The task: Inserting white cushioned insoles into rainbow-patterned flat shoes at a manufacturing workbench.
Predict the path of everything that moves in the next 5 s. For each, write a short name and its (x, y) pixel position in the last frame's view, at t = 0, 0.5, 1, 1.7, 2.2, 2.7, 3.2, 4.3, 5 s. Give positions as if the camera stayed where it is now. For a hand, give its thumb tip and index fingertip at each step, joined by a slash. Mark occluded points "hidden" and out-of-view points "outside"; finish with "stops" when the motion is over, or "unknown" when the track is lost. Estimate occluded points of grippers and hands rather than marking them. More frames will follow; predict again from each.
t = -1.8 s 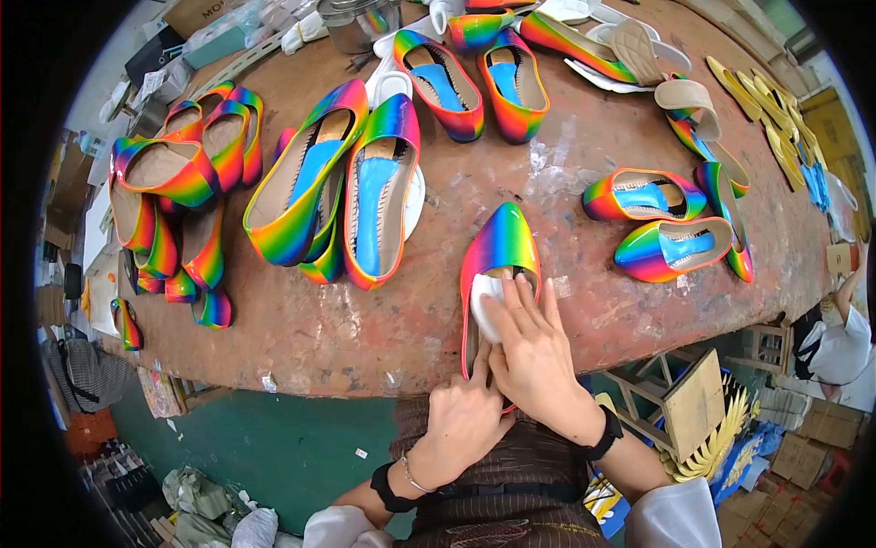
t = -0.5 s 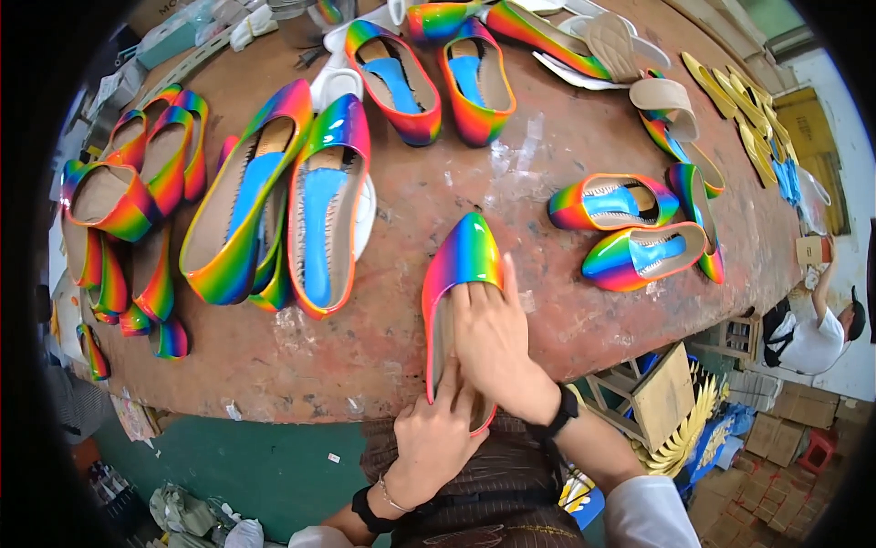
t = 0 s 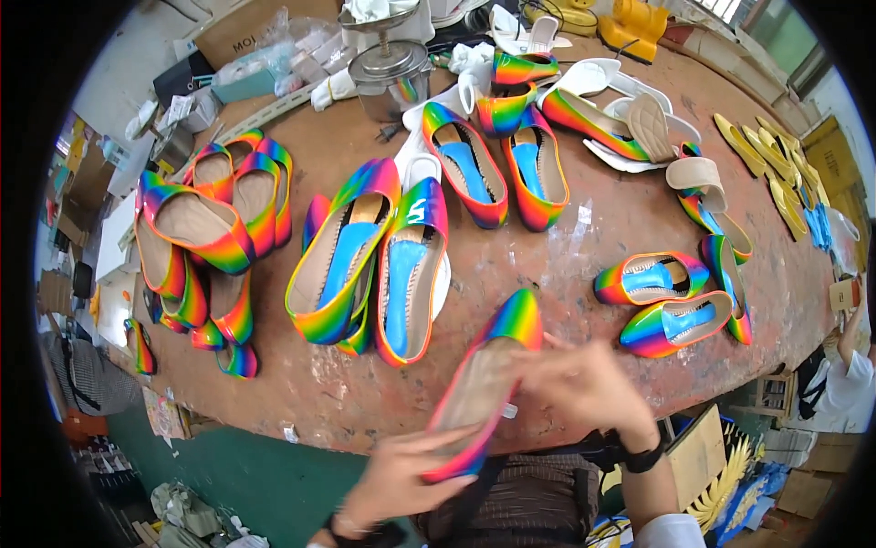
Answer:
rainbow flat shoe: (483, 384) (127, 205) (124, 245) hidden hidden hidden hidden hidden hidden
rainbow flat shoe: (411, 270) (410, 271) (387, 285) (466, 412) (448, 415) (462, 415) (466, 415) (490, 382) (490, 373)
white and beige cushioned insole: (442, 281) (442, 281) (422, 299) (640, 385) (503, 405) (483, 417) (481, 414) (491, 380) (485, 403)
left hand: (478, 484)/(473, 453) (219, 306)/(171, 261) (389, 359)/(374, 342) (414, 450)/(412, 441) (442, 464)/(344, 424) (444, 467)/(340, 434) (410, 446)/(398, 402) (506, 463)/(499, 409) (500, 475)/(492, 453)
right hand: (533, 379)/(519, 373) (432, 255)/(447, 246) (425, 221)/(402, 240) (636, 359)/(649, 305) (454, 448)/(443, 430) (431, 453)/(419, 431) (425, 460)/(403, 440) (496, 397)/(519, 340) (493, 422)/(481, 395)

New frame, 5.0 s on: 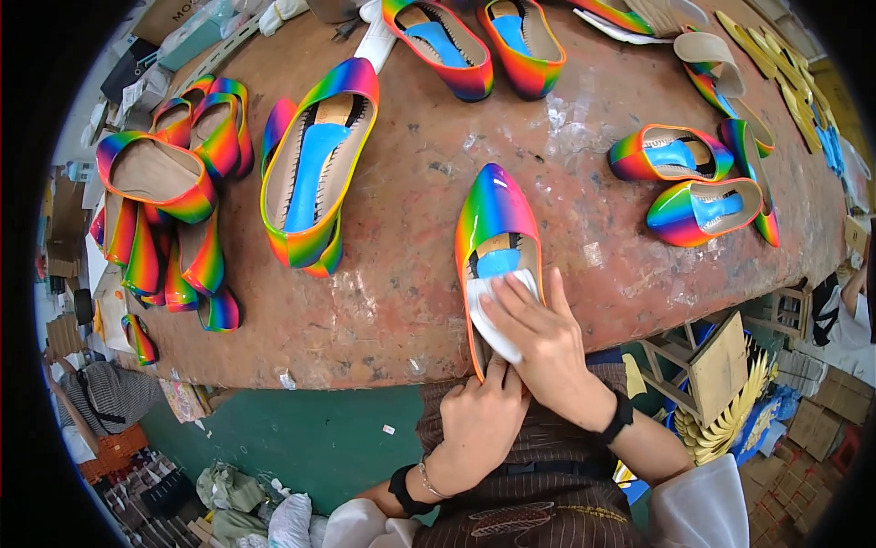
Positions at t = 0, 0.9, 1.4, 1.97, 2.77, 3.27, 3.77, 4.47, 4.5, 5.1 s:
rainbow flat shoe: (498, 271) (502, 278) (505, 276) (335, 311) (86, 212) stops
rainbow flat shoe: (319, 164) (319, 164) (319, 164) (319, 164) (319, 164) (319, 164) (295, 148) (549, 330) (551, 334) (537, 326)
rainbow flat shoe: (438, 44) (438, 44) (438, 44) (438, 44) (460, 130) (452, 137) stops
rainbow flat shoe: (521, 44) (521, 44) (521, 44) (521, 44) (544, 122) (539, 137) stops
white and beige cushioned insole: (664, 14) (664, 14) (664, 14) (664, 14) (664, 14) (653, 3) (744, 231) (639, 368) (634, 376) (711, 318)
left hand: (522, 396)/(511, 369) (524, 397)/(513, 372) (526, 392)/(516, 367) (305, 483)/(288, 437) (129, 234)/(97, 207) (541, 245)/(531, 195) (289, 228)/(269, 209) (541, 408)/(531, 369) (550, 413)/(543, 369) (524, 398)/(516, 379)
right hand: (508, 332)/(490, 299) (502, 284)/(505, 229) (497, 271)/(497, 231) (565, 191)/(538, 162) (542, 171)/(541, 149) (659, 41)/(661, 32) (750, 250)/(733, 199) (660, 311)/(635, 260) (658, 312)/(627, 266) (718, 300)/(718, 254)

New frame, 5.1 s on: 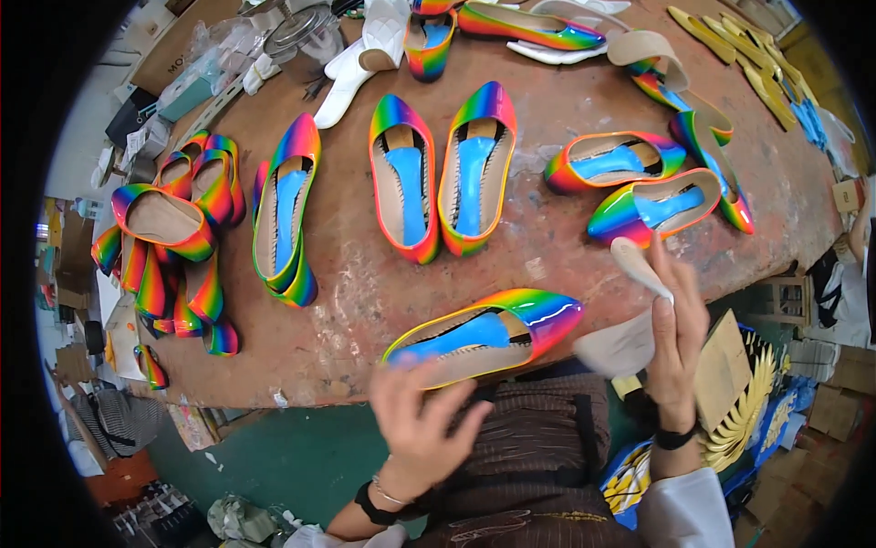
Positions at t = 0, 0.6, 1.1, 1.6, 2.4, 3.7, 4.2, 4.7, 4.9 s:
rainbow flat shoe: (482, 338) (483, 337) (479, 335) (477, 339) (520, 325) (524, 300) (525, 293) (530, 291) (497, 302)
white and beige cushioned insole: (641, 312) (495, 346) (494, 348) (493, 340) (522, 325) (513, 315) (513, 310) (537, 319) (496, 319)
left hand: (478, 406)/(461, 386) (455, 404)/(332, 348) (457, 409)/(338, 351) (416, 372)/(411, 344) (503, 338)/(477, 308) (541, 389)/(478, 324) (541, 375)/(477, 314) (554, 365)/(504, 305) (503, 385)/(475, 329)
right hand: (652, 293)/(649, 247) (440, 390)/(422, 371) (440, 389)/(430, 366) (433, 398)/(405, 377) (514, 335)/(562, 280) (514, 298)/(523, 257) (524, 295)/(537, 247) (547, 254)/(552, 255) (549, 318)/(539, 308)

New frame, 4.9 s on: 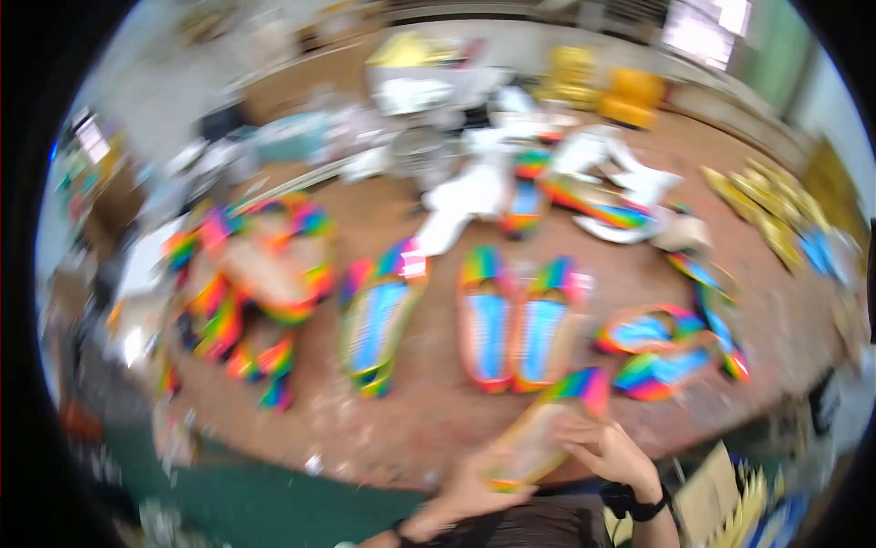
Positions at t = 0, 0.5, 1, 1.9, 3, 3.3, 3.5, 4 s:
rainbow flat shoe: (547, 429) (197, 221) (201, 226) (209, 236) hidden hidden hidden hidden
rainbow flat shoe: (487, 318) (487, 318) (438, 314) (426, 313) stops
rainbow flat shoe: (547, 323) (547, 323) (492, 304) (477, 306) (493, 465) (487, 468) (495, 466) hidden
rainbow flat shoe: (650, 329) (650, 329) (570, 301) (561, 296) stops
rainbow flat shoe: (665, 370) (673, 359) (597, 337) (566, 340) stops
white and beige cushioned insole: (682, 233) (682, 233) (682, 233) (715, 344) (531, 462) (572, 445) (524, 470) (511, 472)
left hand: (529, 491)/(513, 447) (295, 347)/(267, 307) (288, 310)/(251, 269) (482, 358)/(468, 364) (471, 504)/(407, 449) stops
right hand: (574, 445)/(567, 437) (625, 366)/(647, 349) (543, 357)/(545, 334) (740, 308)/(706, 310) (485, 485)/(481, 466) (571, 468)/(573, 446) (485, 496)/(477, 478) (466, 490)/(458, 473)

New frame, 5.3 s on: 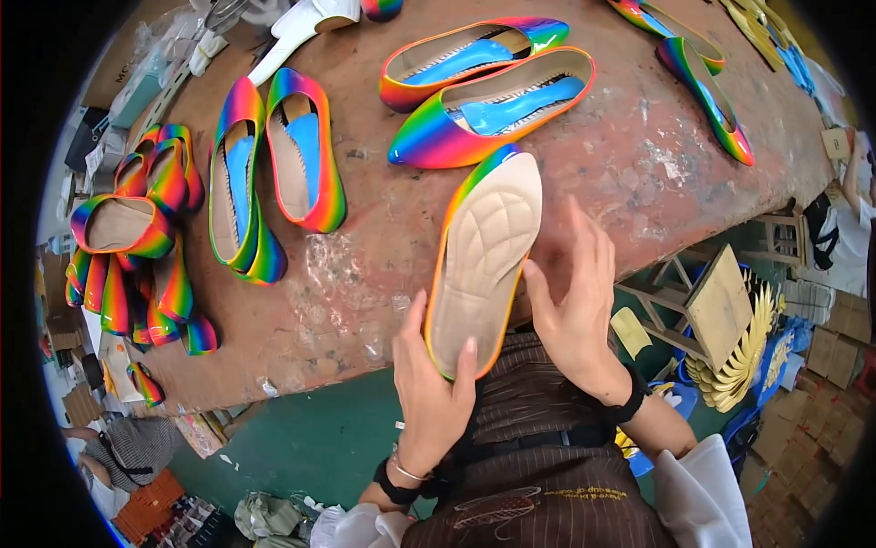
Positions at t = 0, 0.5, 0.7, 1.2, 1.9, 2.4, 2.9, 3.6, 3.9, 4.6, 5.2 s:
rainbow flat shoe: (479, 267) (491, 265) (492, 264) (495, 262) (492, 264) (497, 265) (310, 293) (70, 256) (64, 245) stops
rainbow flat shoe: (235, 173) (235, 173) (235, 173) (235, 173) (235, 173) (235, 173) (235, 173) (235, 173) (241, 170) (444, 289) (430, 293)
white and beige cushioned insole: (482, 267) (491, 267) (492, 265) (492, 288) (474, 286) (485, 294) (304, 319) hidden hidden hidden hidden
white and beige cushioned insole: (333, 12) (333, 12) (333, 12) (333, 12) (333, 12) (333, 12) (333, 12) (333, 12) (315, 13) (678, 255) (471, 282)
left hand: (456, 339)/(422, 306) (476, 262)/(443, 267) (481, 287)/(440, 262) (511, 349)/(458, 295) (523, 352)/(441, 300) (525, 350)/(441, 297) (323, 420)/(253, 332) (76, 243)/(52, 265) (258, 251)/(231, 213) (389, 369)/(381, 366) (429, 366)/(301, 325)
right hand: (516, 284)/(539, 230) (491, 269)/(535, 205) (496, 231)/(540, 174) (493, 350)/(481, 307) (480, 273)/(492, 222) (484, 236)/(494, 208) (472, 117)/(447, 107) (360, 30)/(353, 18) (343, 33)/(335, 15) (709, 165)/(665, 153) (428, 355)/(400, 333)

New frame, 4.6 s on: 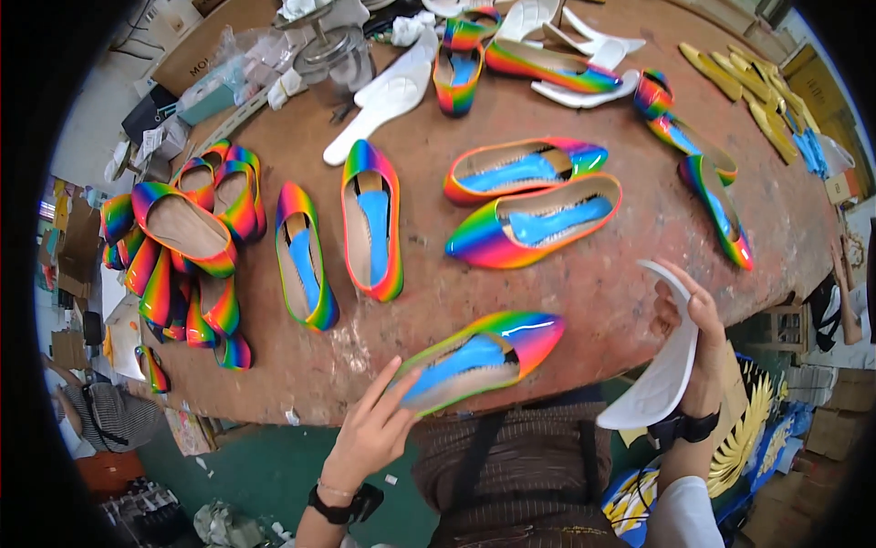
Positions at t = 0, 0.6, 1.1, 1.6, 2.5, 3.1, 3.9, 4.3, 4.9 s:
rainbow flat shoe: (472, 364) (460, 366) (466, 367) (473, 368) (493, 348) (498, 345) (503, 342) (508, 341) (228, 279)
white and beige cushioned insole: (664, 356) (498, 362) (480, 368) (484, 366) (494, 347) (485, 381) (484, 361) (485, 365) (224, 328)
left hand: (414, 422)/(409, 418) (448, 425)/(348, 371) (448, 431)/(347, 374) (407, 396)/(401, 379) (482, 353)/(458, 346) (513, 437)/(461, 379) unknown
right hand: (699, 283)/(667, 272) (452, 416)/(432, 394) (436, 410)/(418, 389) (438, 413)/(418, 398) (492, 356)/(538, 318) (498, 407)/(498, 393) (497, 341)/(508, 306) (496, 339)/(511, 297) (577, 199)/(569, 181)

